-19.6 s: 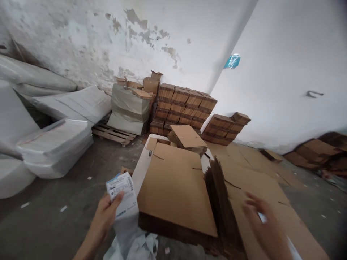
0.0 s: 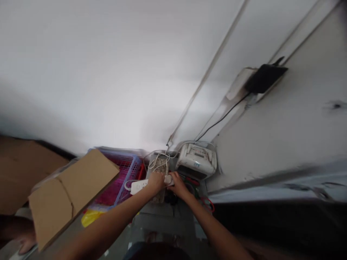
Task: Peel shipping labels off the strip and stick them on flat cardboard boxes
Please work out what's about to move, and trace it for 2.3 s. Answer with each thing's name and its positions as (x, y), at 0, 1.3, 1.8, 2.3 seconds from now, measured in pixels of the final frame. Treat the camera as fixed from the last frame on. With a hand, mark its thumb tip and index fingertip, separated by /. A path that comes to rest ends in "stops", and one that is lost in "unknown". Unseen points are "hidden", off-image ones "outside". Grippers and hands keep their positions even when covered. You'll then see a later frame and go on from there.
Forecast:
white power strip: (151, 185) (153, 183) (153, 181) (158, 186)
left hand: (169, 183)/(166, 177) (173, 178)/(167, 176) (172, 179)/(167, 177) (174, 184)/(173, 175)

